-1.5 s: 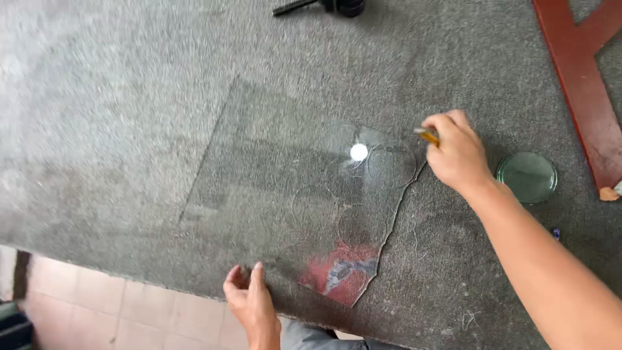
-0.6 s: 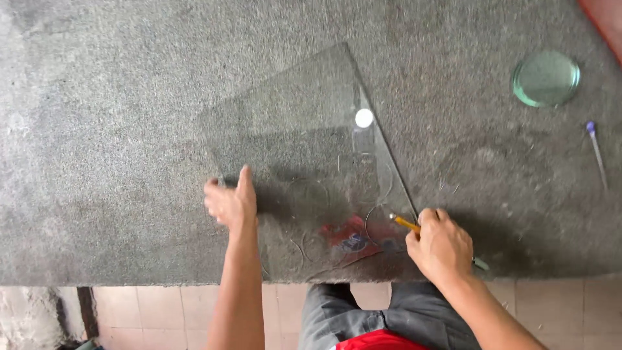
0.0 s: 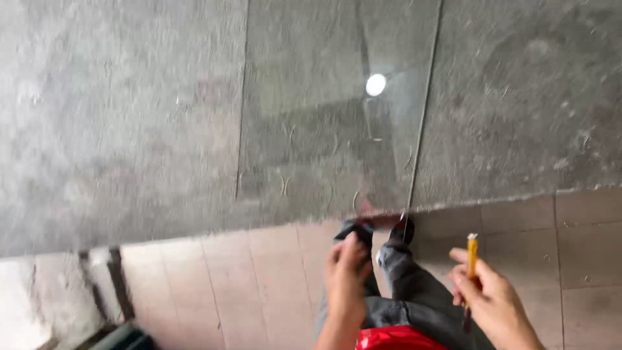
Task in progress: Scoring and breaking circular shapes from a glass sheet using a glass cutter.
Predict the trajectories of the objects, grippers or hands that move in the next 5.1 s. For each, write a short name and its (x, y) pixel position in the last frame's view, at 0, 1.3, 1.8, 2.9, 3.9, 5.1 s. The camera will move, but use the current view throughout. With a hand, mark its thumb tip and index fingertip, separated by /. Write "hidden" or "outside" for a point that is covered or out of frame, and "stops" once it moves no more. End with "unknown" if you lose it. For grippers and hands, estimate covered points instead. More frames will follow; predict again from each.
large clear glass sheet: (330, 107) (338, 143) (337, 144) (333, 159) (334, 150) (337, 140)
yellow-handled glass cutter: (470, 272) (417, 256) (412, 253) (351, 247) (407, 260) (401, 249)
left hand: (350, 240)/(351, 245) (351, 254)/(356, 255) (352, 253)/(358, 255) (355, 257)/(360, 257) (351, 257)/(356, 249) (352, 253)/(356, 247)
right hand: (457, 274)/(452, 253) (431, 258)/(418, 252) (433, 257)/(413, 254) (381, 248)/(364, 246) (436, 269)/(413, 263) (432, 258)/(410, 249)

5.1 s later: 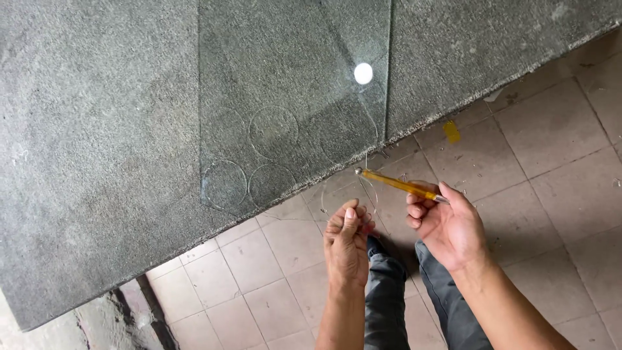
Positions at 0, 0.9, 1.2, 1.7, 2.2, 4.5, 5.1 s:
yellow-handled glass cutter: (404, 187) (617, 216) (618, 107) outside outside outside outside
small round clear glass piece: (349, 197) (461, 148) (498, 98) outside outside hidden outside
left hand: (351, 209)/(355, 203) (459, 177)/(447, 159) (484, 143)/(470, 106) (498, 16)/(498, 19) (478, 15)/(444, 25) outside outside/(613, 145)
right hand: (443, 185)/(416, 183) (594, 184)/(552, 186) (569, 112)/(570, 120) outside outside outside outside

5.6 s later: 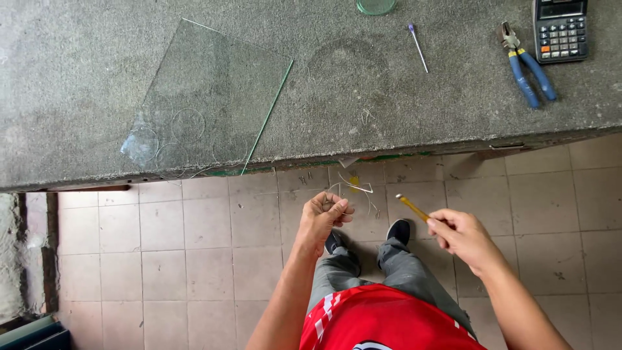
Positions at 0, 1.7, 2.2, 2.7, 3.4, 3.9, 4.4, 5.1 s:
large clear glass sheet: (209, 105) (209, 105) (209, 105) (209, 105) (216, 94) (210, 93) stops
yellow-handled glass cutter: (420, 212) (450, 167) hidden hidden (199, 93) (151, 88) (152, 100) (159, 106)
small round clear glass piece: (348, 201) (413, 172) hidden hidden hidden hidden hidden hidden
left hand: (348, 201)/(343, 204) (404, 169)/(404, 161) (280, 155)/(277, 155) (175, 184)/(185, 188) (214, 166)/(214, 174) (215, 158)/(215, 167) stops
right hand: (429, 223)/(425, 231) (428, 167)/(424, 170) unknown

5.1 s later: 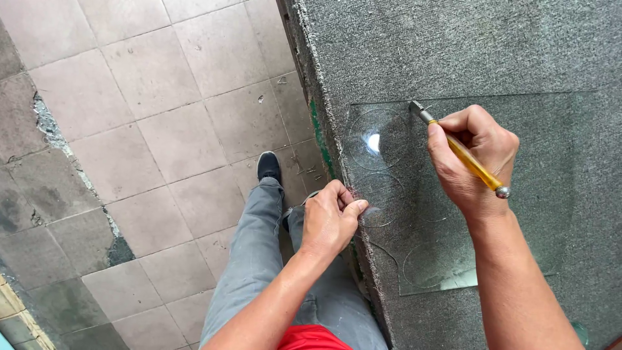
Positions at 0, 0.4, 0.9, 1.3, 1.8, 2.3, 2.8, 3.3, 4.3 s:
yellow-handled glass cutter: (460, 150) (459, 150) (458, 157) (456, 167) (454, 180) (452, 201) (449, 225) (444, 247) (417, 302)
right hand: (436, 124)/(441, 133) (433, 126)/(440, 135) (432, 134)/(440, 143) (431, 143)/(437, 153) (430, 157)/(438, 167) (429, 176)/(438, 189) (428, 197)/(436, 209) (424, 217)/(433, 232) (409, 271)/(411, 290)

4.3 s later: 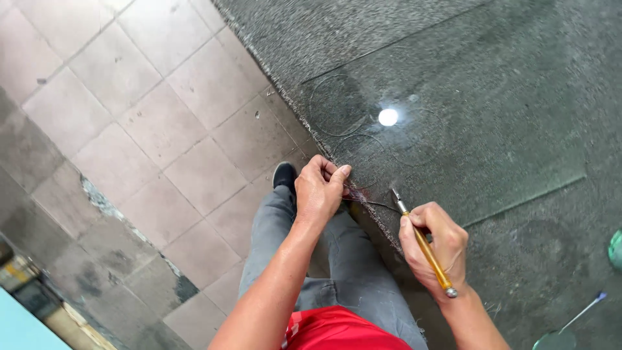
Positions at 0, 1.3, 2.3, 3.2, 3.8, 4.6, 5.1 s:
large clear glass sheet: (442, 122) (422, 181) (406, 181) (413, 189) (418, 191) (426, 194) (370, 111)
yellow-handled glass cutter: (424, 243) (359, 333) (364, 271) (336, 211) (337, 214) (319, 183) (323, 206)
left hand: (348, 168)/(337, 177) (321, 213)/(320, 207) (323, 215)/(324, 205) (319, 216)/(320, 206) (317, 217)/(318, 207) (319, 222)/(320, 214) (306, 125)/(306, 124)
right hand: (409, 217)/(416, 233) (362, 338)/(365, 324) (371, 297)/(362, 283) (352, 236)/(340, 220) (347, 238)/(334, 224) (336, 207)/(315, 196) (292, 42)/(265, 22)

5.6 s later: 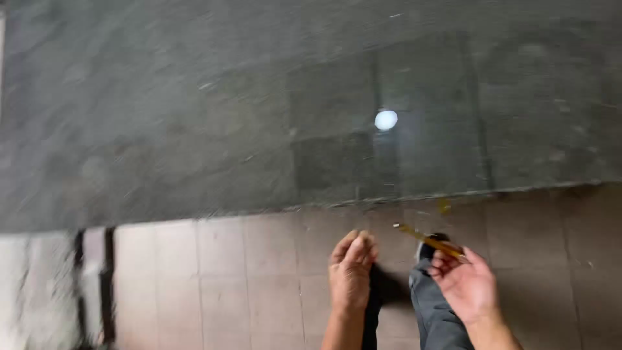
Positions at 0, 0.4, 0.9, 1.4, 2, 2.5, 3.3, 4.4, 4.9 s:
large clear glass sheet: (389, 151) (434, 158) (430, 153) (432, 155) (433, 156) (436, 154) (431, 149) hidden hidden
yellow-handled glass cutter: (434, 244) (451, 237) (464, 240) (459, 235) (428, 232) (426, 230) (512, 269) hidden hidden
left hand: (365, 240)/(363, 233) (408, 248)/(403, 240) stops
right hand: (465, 250)/(445, 245) (488, 247)/(467, 245) (499, 251)/(476, 248) (493, 246)/(473, 242) (461, 235)/(439, 234) (459, 235)/(438, 235) (559, 277)/(535, 274) unknown

